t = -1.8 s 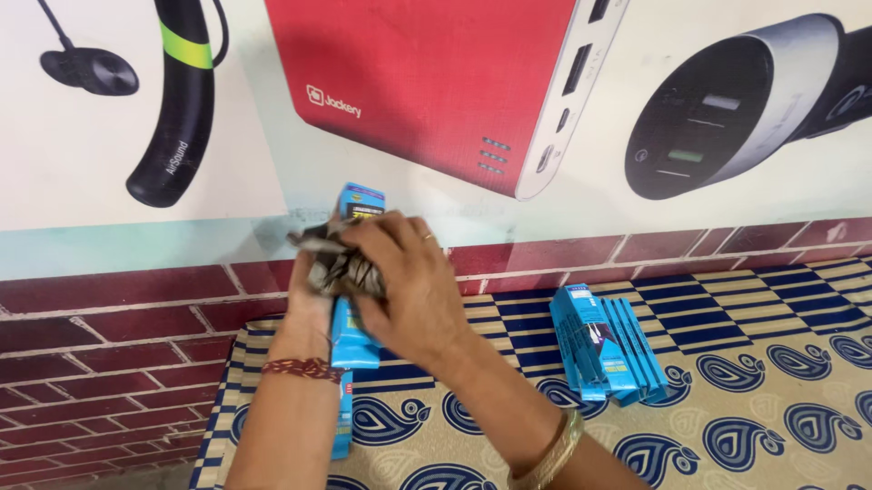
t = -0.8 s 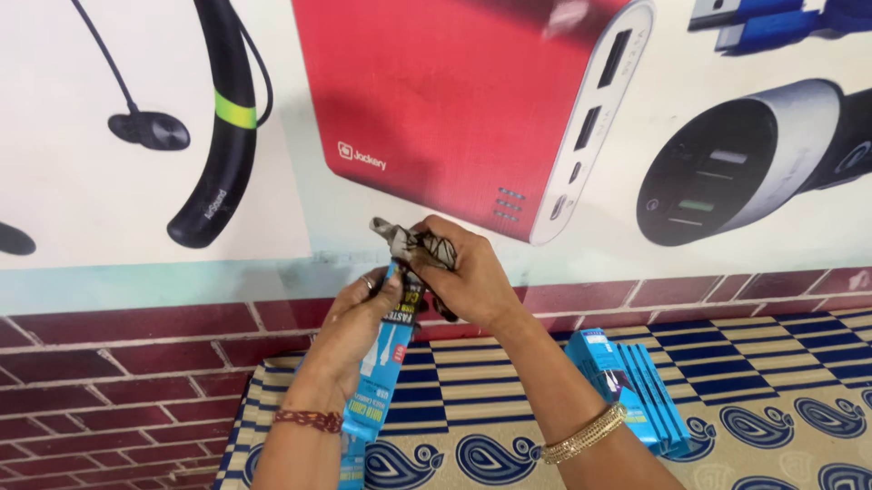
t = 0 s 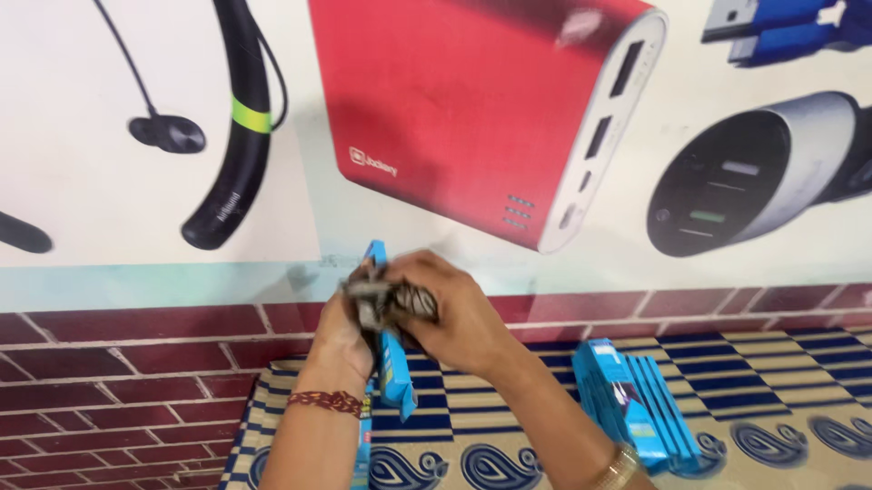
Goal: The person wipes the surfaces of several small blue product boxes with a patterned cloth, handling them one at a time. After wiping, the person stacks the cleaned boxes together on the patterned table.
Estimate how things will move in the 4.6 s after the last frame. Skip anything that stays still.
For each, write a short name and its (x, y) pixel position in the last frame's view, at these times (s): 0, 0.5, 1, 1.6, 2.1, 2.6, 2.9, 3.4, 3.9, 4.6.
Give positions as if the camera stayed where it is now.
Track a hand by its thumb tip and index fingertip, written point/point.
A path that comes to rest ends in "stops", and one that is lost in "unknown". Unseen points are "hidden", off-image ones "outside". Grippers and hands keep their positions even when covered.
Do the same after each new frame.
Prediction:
patterned cloth: (387, 299) (374, 315) (373, 332) (358, 314) (370, 302) (365, 281) (345, 358) (371, 321) (337, 347) (350, 340)
blue cable box: (387, 333) (385, 347) (386, 343) (370, 337) (381, 346) (378, 347) (340, 319) (363, 355) (352, 325) (364, 342)
left hand: (367, 267)/(381, 266) (364, 268)/(374, 245) (352, 262)/(394, 266) (340, 253)/(376, 255) (344, 257)/(370, 255) (345, 266)/(369, 255) (308, 264)/(345, 261) (340, 272)/(363, 270) (324, 261)/(354, 251) (334, 281)/(364, 266)
right hand: (400, 319)/(386, 279) (389, 334)/(365, 293) (391, 347)/(362, 315) (379, 333)/(352, 296) (383, 326)/(363, 289) (371, 299)/(366, 258) (367, 380)/(335, 338) (378, 333)/(362, 290) (360, 358)/(333, 315) (364, 354)/(340, 308)

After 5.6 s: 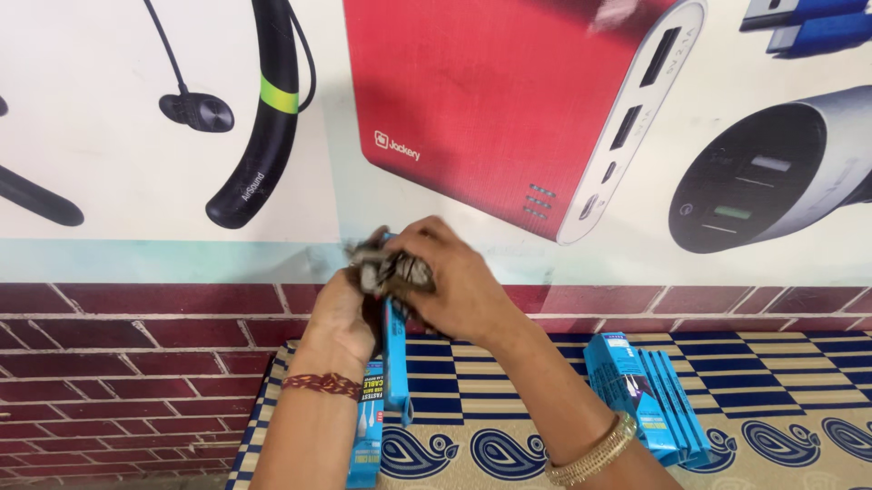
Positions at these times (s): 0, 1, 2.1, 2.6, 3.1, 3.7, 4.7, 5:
patterned cloth: (392, 272) (407, 273) (396, 276) (391, 315) (412, 290) (393, 344) stops
blue cable box: (395, 331) (413, 331) (399, 339) (372, 325) (407, 352) (373, 353) (350, 367) (349, 365)
stack of blue cable boxes: (367, 422) (367, 422) (367, 422) (367, 422) (367, 422) (367, 422) (367, 422) (341, 416)
left hand: (360, 255)/(380, 241) (363, 259)/(386, 251) (356, 233)/(400, 229) (340, 233)/(365, 236) (370, 263)/(399, 267) (346, 269)/(377, 283) (321, 370)/(313, 356) (324, 343)/(330, 337)
right hand: (394, 292)/(385, 250) (414, 292)/(403, 249) (399, 293)/(395, 246) (389, 330)/(381, 274) (403, 303)/(410, 263) (371, 322)/(368, 312) (345, 343)/(361, 329) (346, 340)/(351, 331)

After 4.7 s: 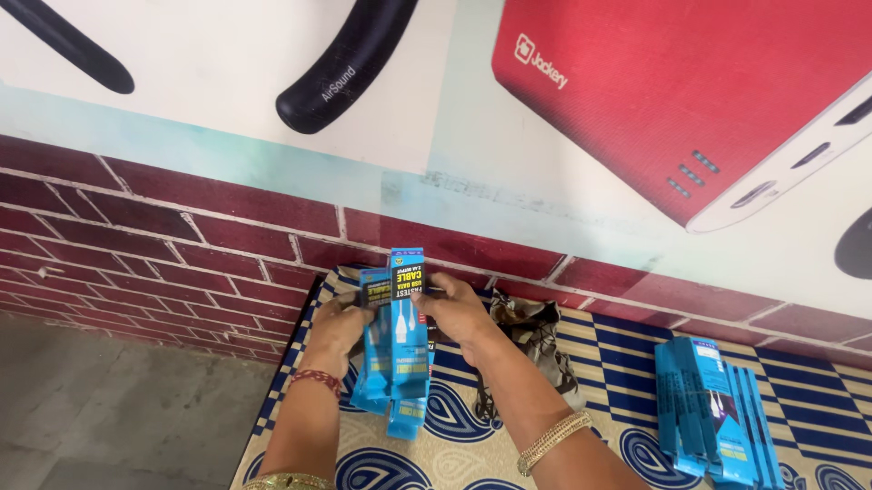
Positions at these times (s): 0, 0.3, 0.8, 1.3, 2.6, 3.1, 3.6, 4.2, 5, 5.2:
blue cable box: (409, 321) (407, 319) (403, 336) (390, 340) (423, 340) (422, 344) (422, 335) (424, 348) (417, 354) (417, 354)
stack of blue cable boxes: (381, 357) (388, 370) (394, 366) (396, 366) (413, 358) (414, 360) (414, 353) (417, 364) stops
thin rubber band: hidden hidden hidden hidden hidden hidden hidden (435, 300) (419, 300) (412, 294)
left hand: (373, 314)/(364, 295) (385, 287)/(389, 281) (393, 306)/(379, 307) (401, 316)/(387, 322) (431, 308)/(389, 307) (444, 315)/(402, 309) (444, 313)/(406, 305) (444, 327)/(390, 299) (410, 304)/(406, 301) (393, 283)/(393, 288)
right hand: (410, 295)/(425, 280) (413, 292)/(415, 280) (411, 320)/(417, 305) (401, 327)/(399, 317) (441, 311)/(430, 321) (465, 299)/(465, 293) (466, 299)/(456, 298) (434, 297)/(431, 295) (432, 304)/(428, 299) (432, 304)/(429, 300)

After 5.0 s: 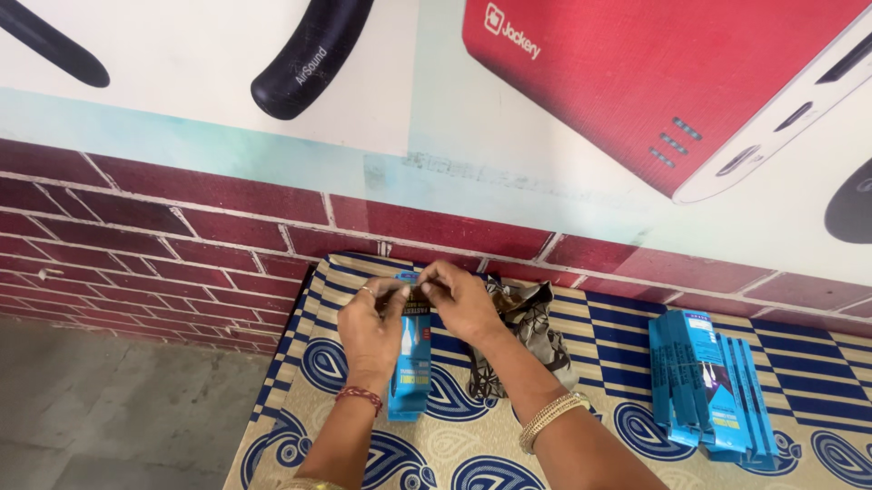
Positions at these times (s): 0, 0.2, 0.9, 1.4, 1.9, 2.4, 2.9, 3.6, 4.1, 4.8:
blue cable box: (413, 338) (413, 338) (413, 338) (413, 338) (413, 338) (413, 338) (423, 334) (437, 336) (434, 330) hidden
stack of blue cable boxes: (407, 351) (407, 351) (407, 351) (407, 351) (407, 351) (407, 351) (416, 347) (424, 347) (422, 334) (424, 310)
thin rubber band: (413, 286) (406, 280) (413, 275) (423, 281) (428, 275) hidden hidden hidden hidden hidden
left hand: (404, 290)/(400, 287) (386, 269)/(387, 274) (395, 276)/(399, 280) (410, 281)/(414, 284) (378, 273)/(391, 281) (367, 274)/(382, 285) (403, 300)/(382, 279) (440, 322)/(414, 313) (437, 319)/(409, 286) (433, 354)/(400, 254)
right hand: (426, 289)/(422, 284) (426, 289)/(424, 285) (430, 274)/(426, 276) (435, 276)/(435, 262) (414, 287)/(416, 240) (421, 291)/(406, 258) (421, 306)/(414, 252) (426, 311)/(437, 270) (432, 305)/(443, 247) (440, 339)/(435, 237)

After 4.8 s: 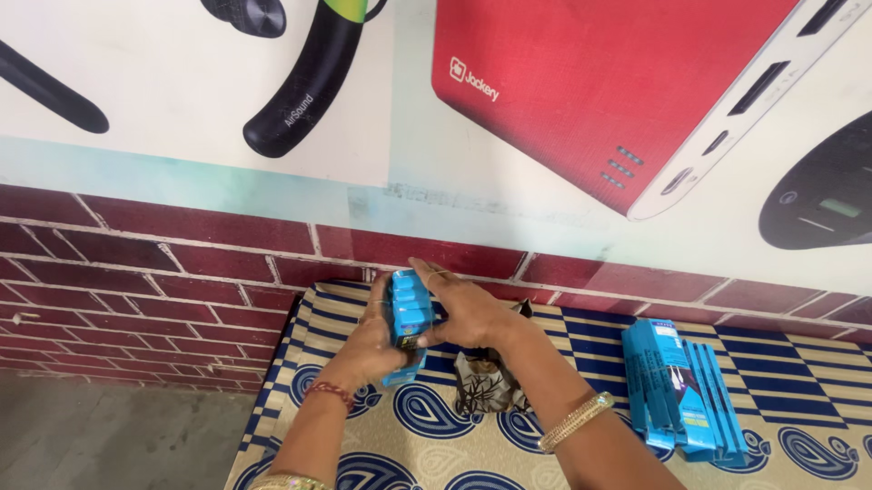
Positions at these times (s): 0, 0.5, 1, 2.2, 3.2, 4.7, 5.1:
stack of blue cable boxes: (407, 321) (411, 315) (419, 324) (426, 315) (429, 309) (429, 310) (434, 320)
left hand: (418, 363)/(383, 271) (432, 363)/(402, 269) (422, 358)/(414, 287) (417, 337)/(411, 287) (425, 333)/(414, 284) (428, 346)/(415, 293) (435, 282)/(427, 271)
right hand: (423, 347)/(414, 254) (406, 352)/(425, 263) (411, 341)/(417, 283) (433, 329)/(433, 275) (434, 321)/(432, 269) (406, 319)/(421, 284) (418, 320)/(435, 272)

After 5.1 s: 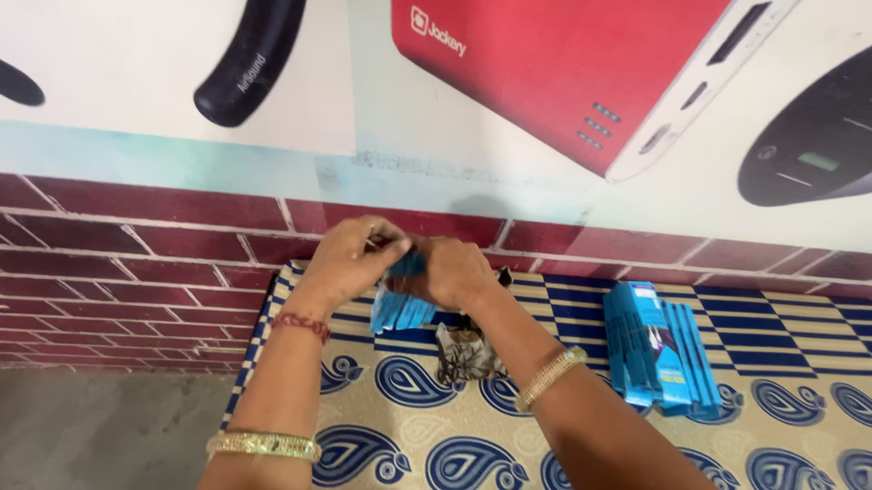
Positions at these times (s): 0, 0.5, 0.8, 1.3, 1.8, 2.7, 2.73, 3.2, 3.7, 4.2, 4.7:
stack of blue cable boxes: (402, 291) (401, 296) (403, 292) (401, 290) (409, 287) (392, 276) (394, 277) (373, 329) (377, 325) (373, 322) (373, 331)
thin rubber band: hidden (421, 235) (398, 244) hidden hidden hidden hidden hidden hidden hidden hidden
left hand: (401, 253)/(394, 243) (386, 230)/(397, 230) (369, 269)/(391, 239) (372, 297)/(369, 270) (411, 306)/(400, 268) (397, 273)/(379, 253) (395, 268)/(379, 254) (365, 296)/(347, 282) (366, 286)/(350, 253) (363, 295)/(363, 258) (365, 304)/(353, 261)
right hand: (385, 292)/(403, 243) (391, 292)/(406, 239) (394, 296)/(408, 255) (394, 294)/(405, 251) (387, 288)/(409, 248) (410, 285)/(420, 246) (410, 283)/(418, 248) (401, 320)/(415, 281) (388, 365)/(396, 283) (375, 389)/(389, 286) (379, 391)/(388, 286)

